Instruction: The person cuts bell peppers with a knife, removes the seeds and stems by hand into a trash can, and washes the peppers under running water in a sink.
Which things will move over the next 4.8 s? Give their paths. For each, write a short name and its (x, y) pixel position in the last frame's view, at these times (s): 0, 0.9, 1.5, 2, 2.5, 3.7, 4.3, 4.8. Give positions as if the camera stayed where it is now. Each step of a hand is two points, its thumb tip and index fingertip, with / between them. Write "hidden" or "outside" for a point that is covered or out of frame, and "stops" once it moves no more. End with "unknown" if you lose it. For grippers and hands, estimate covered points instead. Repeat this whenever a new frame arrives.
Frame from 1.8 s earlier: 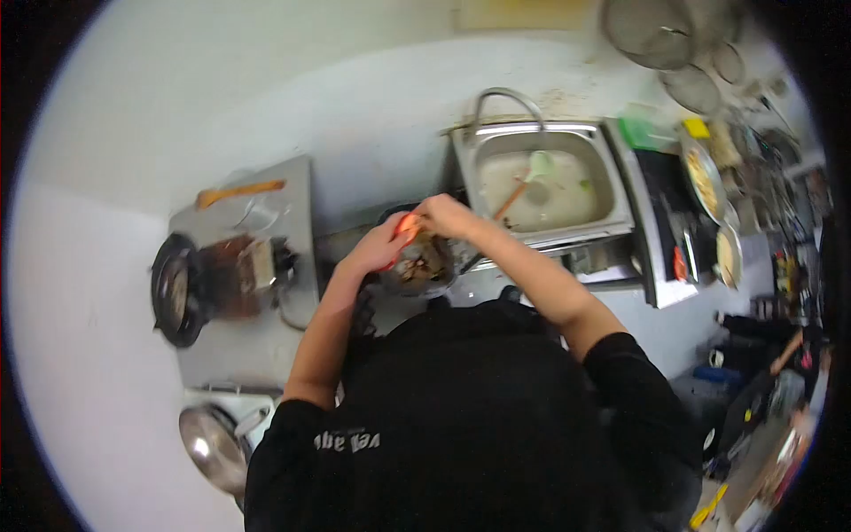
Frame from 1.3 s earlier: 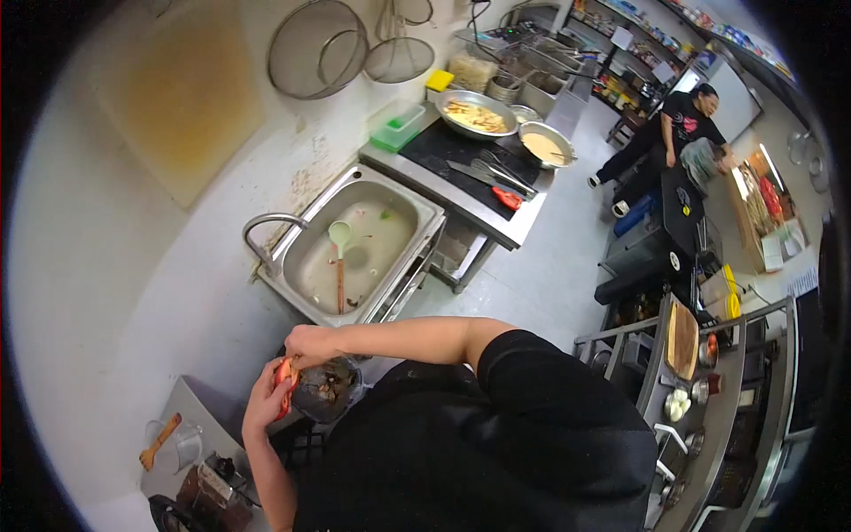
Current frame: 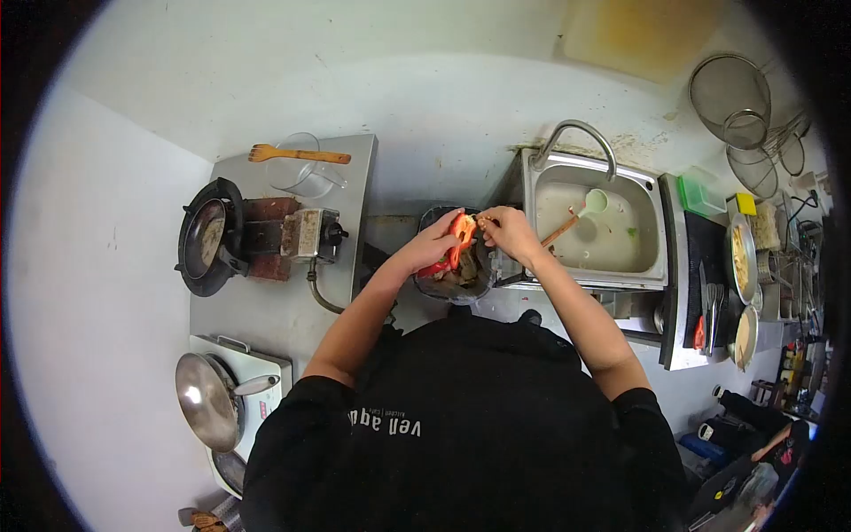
red bell pepper half: (461, 231) (457, 240) (447, 254) (450, 239) (455, 241) (568, 213) (627, 209) (670, 203)
red bell pepper with stem: (436, 267) (428, 272) (421, 271) (424, 267) (424, 272) (545, 241) hidden hidden
left hand: (457, 241)/(463, 212) (450, 250)/(456, 226) (450, 243)/(458, 250) (448, 235)/(458, 233) (447, 245)/(460, 233) (570, 216)/(566, 210) (635, 221)/(638, 196) (657, 202)/(658, 189)
right hand: (481, 223)/(478, 223) (480, 226)/(478, 223) (456, 247)/(448, 237) (461, 238)/(455, 230) (466, 228)/(466, 225) (625, 200)/(614, 199) (627, 208)/(619, 200) (683, 198)/(669, 189)

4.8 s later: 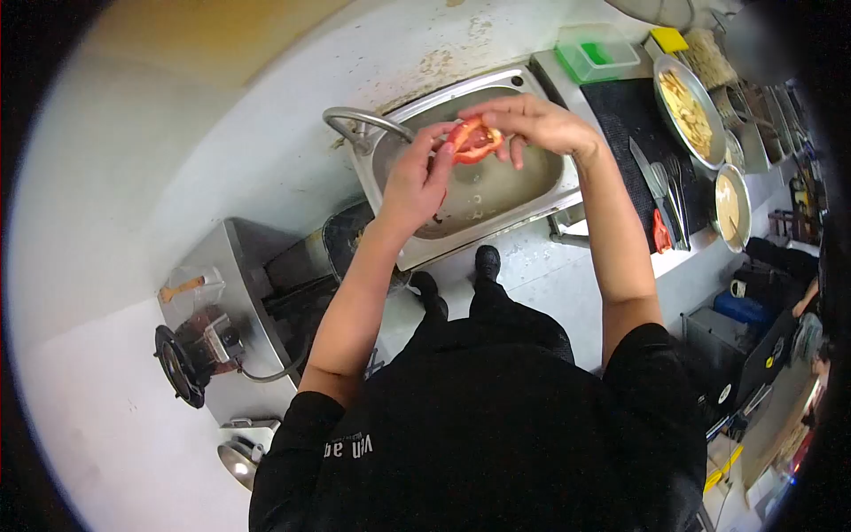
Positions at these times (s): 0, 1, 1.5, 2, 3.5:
red bell pepper half: (473, 140) (468, 197) (457, 186) (490, 192) (421, 211)
red bell pepper with stem: hidden (435, 248) (453, 240) (479, 243) (416, 272)
left hand: (451, 152)/(449, 128) (449, 202)/(450, 190) (467, 190)/(467, 182) (499, 187)/(500, 190) (412, 205)/(431, 209)
right hand: (487, 121)/(462, 120) (488, 209)/(473, 194) (503, 199)/(492, 198) (536, 239)/(532, 212) (470, 228)/(468, 228)

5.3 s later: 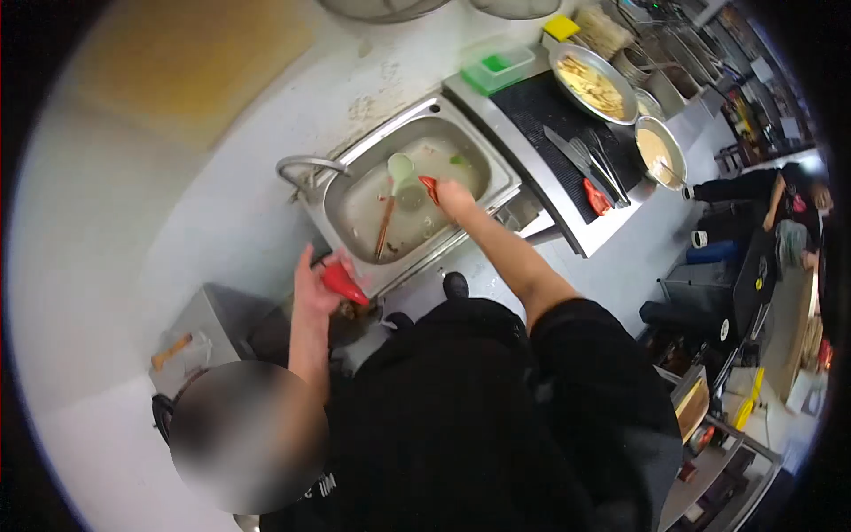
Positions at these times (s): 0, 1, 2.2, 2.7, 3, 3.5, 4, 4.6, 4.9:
red bell pepper half: (429, 188) (573, 186) stops
red bell pepper with stem: (342, 282) (397, 221) (346, 195) (331, 199) (326, 200) (330, 210) (320, 201) (328, 212) (328, 213)
kitchen knife: (570, 154) (567, 149) (323, 219) (312, 228) (308, 223) (293, 222) (289, 230) (278, 221) (281, 216)
left hand: (313, 247)/(344, 250) (381, 206)/(398, 200) (325, 181)/(336, 181) (299, 187)/(318, 185) (291, 187)/(312, 187) (291, 193)/(314, 196) (284, 194)/(312, 185) (280, 203)/(315, 191) (281, 204)/(326, 188)
right hand: (432, 189)/(440, 185) (584, 167)/(586, 164) (376, 238)/(386, 234) (372, 247)/(381, 240) (365, 243)/(374, 235) (354, 240)/(364, 232) (355, 249)/(366, 240) (346, 246)/(349, 223) (351, 243)/(356, 229)

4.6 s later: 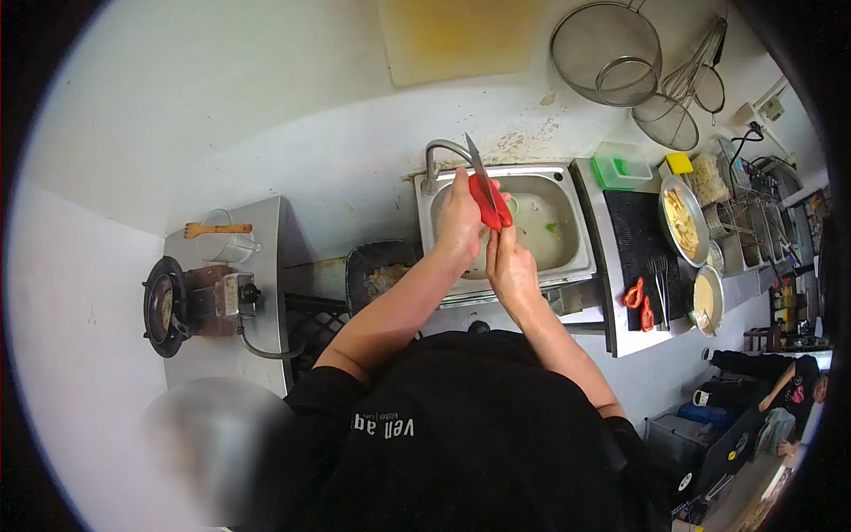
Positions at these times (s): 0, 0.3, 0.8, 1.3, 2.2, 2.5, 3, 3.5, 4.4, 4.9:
red bell pepper with stem: (489, 202) (491, 202) (497, 199) (503, 194) (501, 194) (518, 195) (510, 207) (516, 234) (519, 247) (511, 243)
kitchen knife: (483, 180) (481, 178) (486, 175) (490, 173) (484, 189) (499, 173) (568, 199) (624, 237) (633, 249) (630, 239)
left hand: (457, 170)/(487, 180) (459, 170)/(499, 184) (479, 183)/(475, 174) (486, 176)/(488, 169) (508, 188)/(504, 190) (518, 179)/(512, 185) (498, 181)/(514, 186) (517, 227)/(521, 216) (519, 239)/(518, 237) (503, 231)/(505, 238)
right hand: (491, 235)/(503, 220) (493, 235)/(502, 228) (500, 233)/(508, 216) (511, 226)/(516, 216) (539, 222)/(534, 198) (534, 224)/(537, 214) (563, 245)/(564, 234) (622, 263)/(635, 250) (537, 237)/(535, 225) (616, 263)/(622, 249)

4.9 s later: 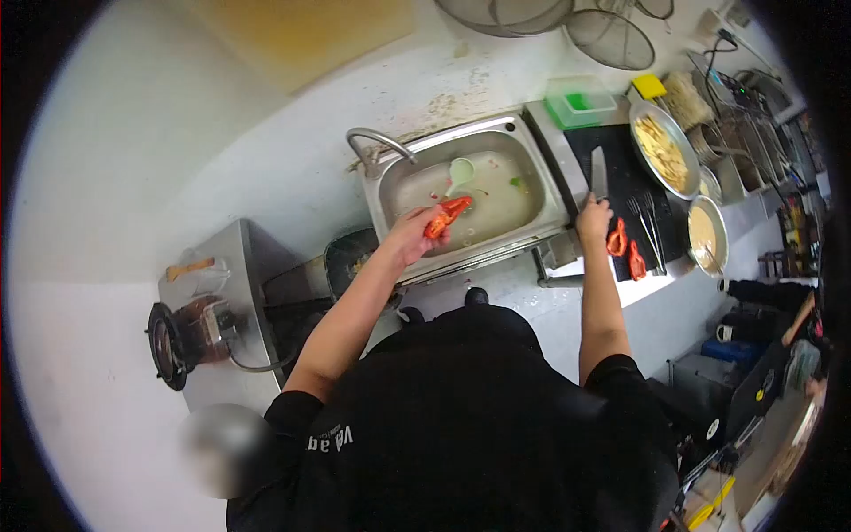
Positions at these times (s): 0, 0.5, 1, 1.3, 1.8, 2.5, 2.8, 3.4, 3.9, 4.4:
red bell pepper with stem: (447, 217) (437, 220) (369, 227) (333, 236) (332, 221) (331, 213) (323, 237) (297, 250) (286, 259) (282, 263)
small red bell pepper piece: hidden hidden hidden hidden hidden (316, 267) (297, 253) (312, 275) (303, 282) hidden
left hand: (434, 206)/(441, 212) (431, 208)/(434, 210) (359, 227)/(367, 223) (315, 227)/(337, 226) (327, 244)/(319, 240) (323, 262)/(320, 257) (308, 247)/(306, 231) (288, 253)/(287, 252) (281, 258)/(280, 258) (281, 264)/(275, 265)
right hand: (589, 210)/(594, 193) (448, 209)/(447, 196) (372, 194)/(375, 195) (336, 206)/(348, 184) (326, 210)/(331, 224) (321, 213)/(329, 218) (321, 244)/(319, 237) (308, 245)/(309, 236) (303, 254)/(302, 255) (307, 258)/(321, 255)

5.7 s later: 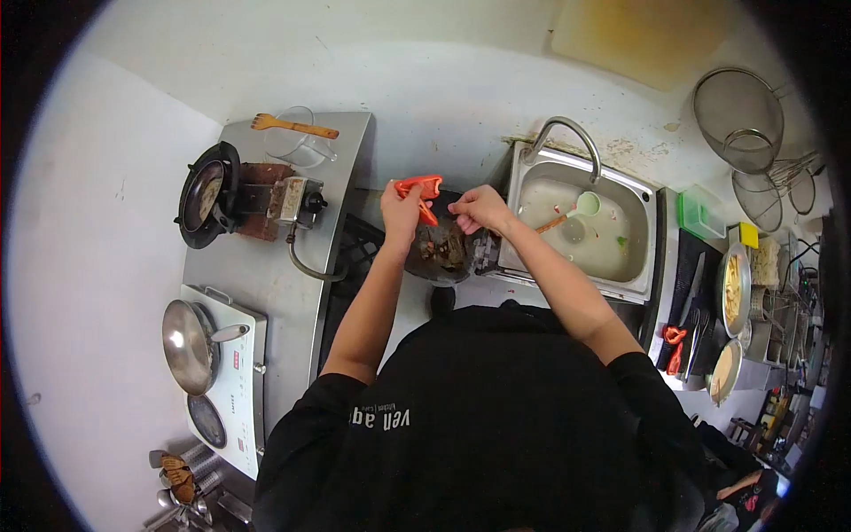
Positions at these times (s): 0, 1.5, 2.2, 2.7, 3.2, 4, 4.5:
red bell pepper with stem: (419, 186) (512, 245) (489, 253) (474, 250) (459, 246) (453, 238) (457, 234)
small red bell pepper piece: (427, 214) (471, 214) (469, 233) (447, 230) (434, 238) (438, 222) (433, 219)
left hand: (420, 183)/(417, 184) (473, 189)/(487, 198) (472, 206)/(484, 217) (446, 226)/(461, 220) (438, 232)/(450, 220) (441, 225)/(448, 202) (438, 220)/(441, 205)
right hand: (451, 208)/(456, 216) (490, 212)/(493, 201) (476, 221)/(483, 221) (460, 223)/(467, 220) (446, 219)/(447, 216) (447, 214)/(453, 210) (444, 213)/(454, 213)

